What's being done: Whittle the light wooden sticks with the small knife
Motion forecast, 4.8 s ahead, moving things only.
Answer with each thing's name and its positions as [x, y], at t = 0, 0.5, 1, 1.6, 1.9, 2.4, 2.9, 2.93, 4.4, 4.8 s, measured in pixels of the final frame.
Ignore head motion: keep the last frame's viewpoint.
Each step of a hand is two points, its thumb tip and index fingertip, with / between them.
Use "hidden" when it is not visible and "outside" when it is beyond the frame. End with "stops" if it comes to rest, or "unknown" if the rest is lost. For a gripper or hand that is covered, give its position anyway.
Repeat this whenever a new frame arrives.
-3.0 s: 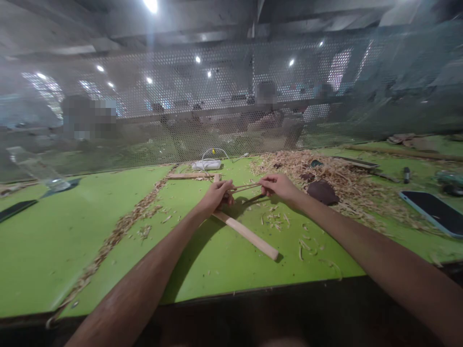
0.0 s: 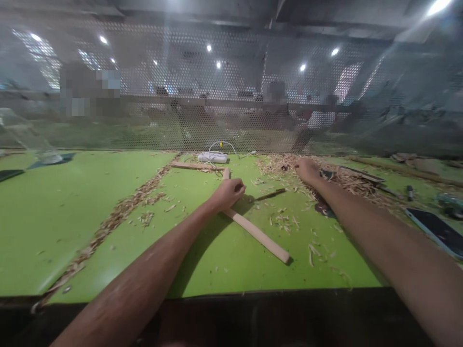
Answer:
thin wood shaving strip: hidden hidden [285, 166] [259, 187] [253, 195] [254, 192] [258, 190] [258, 190] [256, 185] [252, 181]
left hand: [245, 187]/[242, 194] [244, 189]/[241, 195] [244, 187]/[243, 193] [258, 193]/[252, 190] [254, 186]/[249, 197] [254, 193]/[250, 194] [252, 193]/[250, 195] [251, 192]/[249, 195] [247, 191]/[245, 193] [239, 184]/[236, 186]
right hand: [297, 169]/[293, 171] [297, 155]/[299, 163] [286, 164]/[280, 169] [261, 198]/[250, 185] [257, 190]/[255, 194] [256, 190]/[257, 194] [263, 191]/[262, 192] [263, 190]/[262, 192] [264, 183]/[265, 187] [266, 181]/[258, 181]

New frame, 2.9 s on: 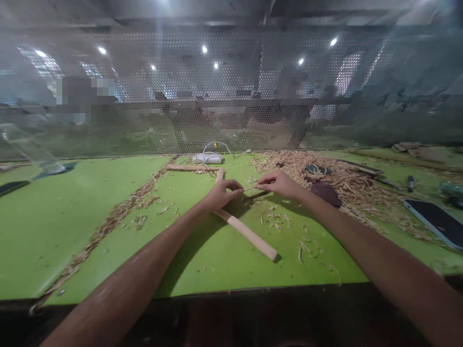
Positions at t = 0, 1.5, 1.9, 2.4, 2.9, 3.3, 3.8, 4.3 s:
thin wood shaving strip: [250, 188] [249, 183] [244, 179] [247, 180] [249, 185] [252, 181] [253, 182] [256, 189]
left hand: [243, 191]/[242, 193] [239, 189]/[237, 192] [231, 183]/[228, 186] [235, 187]/[234, 189] [241, 187]/[237, 189] [242, 188]/[237, 190] [246, 191]/[242, 193] [248, 193]/[246, 195]
right hand: [255, 188]/[254, 190] [257, 180]/[259, 184] [258, 178]/[251, 179] [266, 177]/[257, 176] [263, 180]/[258, 181] [264, 177]/[263, 181] stops

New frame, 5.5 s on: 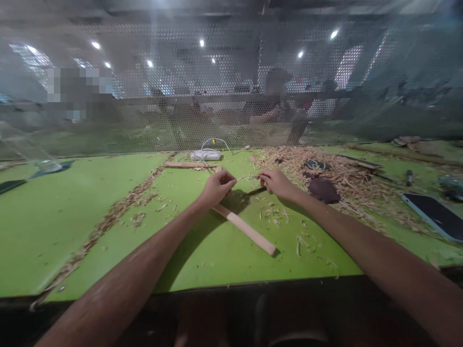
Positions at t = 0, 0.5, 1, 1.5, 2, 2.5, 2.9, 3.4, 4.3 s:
thin wood shaving strip: [247, 177] [246, 182] [247, 181] [251, 188] [247, 184] [248, 182] [252, 189] [245, 184] [245, 189]
left hand: [238, 181]/[234, 184] [235, 183]/[237, 177] [239, 187]/[242, 190] [244, 192]/[247, 195] [239, 190]/[243, 191] [240, 189]/[243, 191] [244, 193]/[248, 194] [236, 185]/[244, 182] [242, 191]/[241, 196]
right hand: [260, 176]/[256, 183] [260, 180]/[252, 181] [254, 179]/[248, 185] [257, 179]/[257, 185] [252, 184]/[249, 187] [252, 180]/[253, 186] [258, 181]/[258, 185] [249, 185]/[248, 189] [248, 187]/[249, 191]

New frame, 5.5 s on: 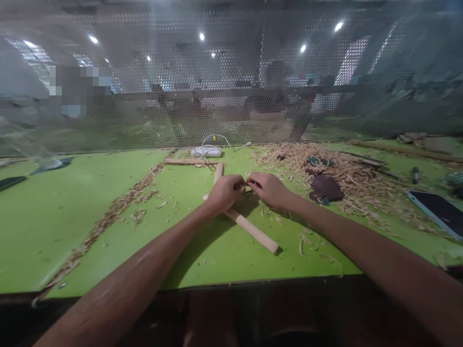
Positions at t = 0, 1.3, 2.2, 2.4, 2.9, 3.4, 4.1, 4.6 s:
left hand: [241, 186]/[243, 190] [243, 188]/[240, 192] [238, 188]/[239, 191] [240, 188]/[240, 191] [238, 183]/[246, 181] [240, 176]/[240, 173] [244, 176]/[239, 179] [243, 179]/[240, 184]
right hand: [247, 183]/[246, 189] [247, 184]/[248, 189] [247, 183]/[247, 190] [248, 185]/[249, 190] [253, 174]/[247, 178] [251, 171]/[248, 175] [250, 177]/[253, 180] [249, 178]/[249, 184]

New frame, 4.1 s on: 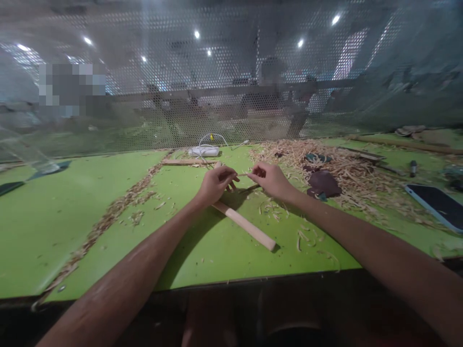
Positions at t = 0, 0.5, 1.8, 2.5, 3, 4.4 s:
left hand: [241, 174]/[237, 177] [241, 177]/[239, 182] [239, 182]/[242, 184] [240, 179]/[243, 183] [244, 183]/[243, 184] [242, 181]/[246, 181]
right hand: [248, 175]/[251, 178] [247, 176]/[248, 182] [247, 181]/[246, 184] [247, 179]/[246, 183] [244, 178]/[242, 183] [250, 176]/[248, 178]

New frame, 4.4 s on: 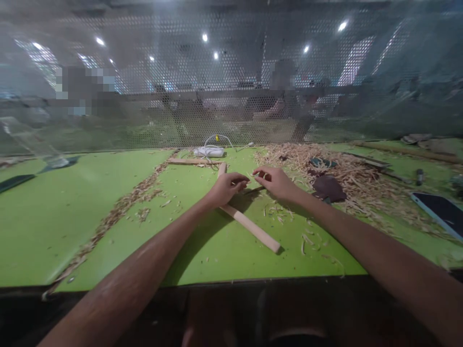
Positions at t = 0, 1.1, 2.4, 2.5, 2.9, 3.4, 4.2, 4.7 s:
thin wood shaving strip: [252, 177] [251, 186] [250, 182] [250, 183] [252, 187] [251, 186] stops
right hand: [255, 178]/[252, 180] [248, 187]/[251, 189] [250, 184]/[251, 186] [250, 184]/[251, 187] [251, 187]/[254, 188] [251, 187]/[256, 190] [255, 179]/[251, 181] [250, 184]/[249, 188]

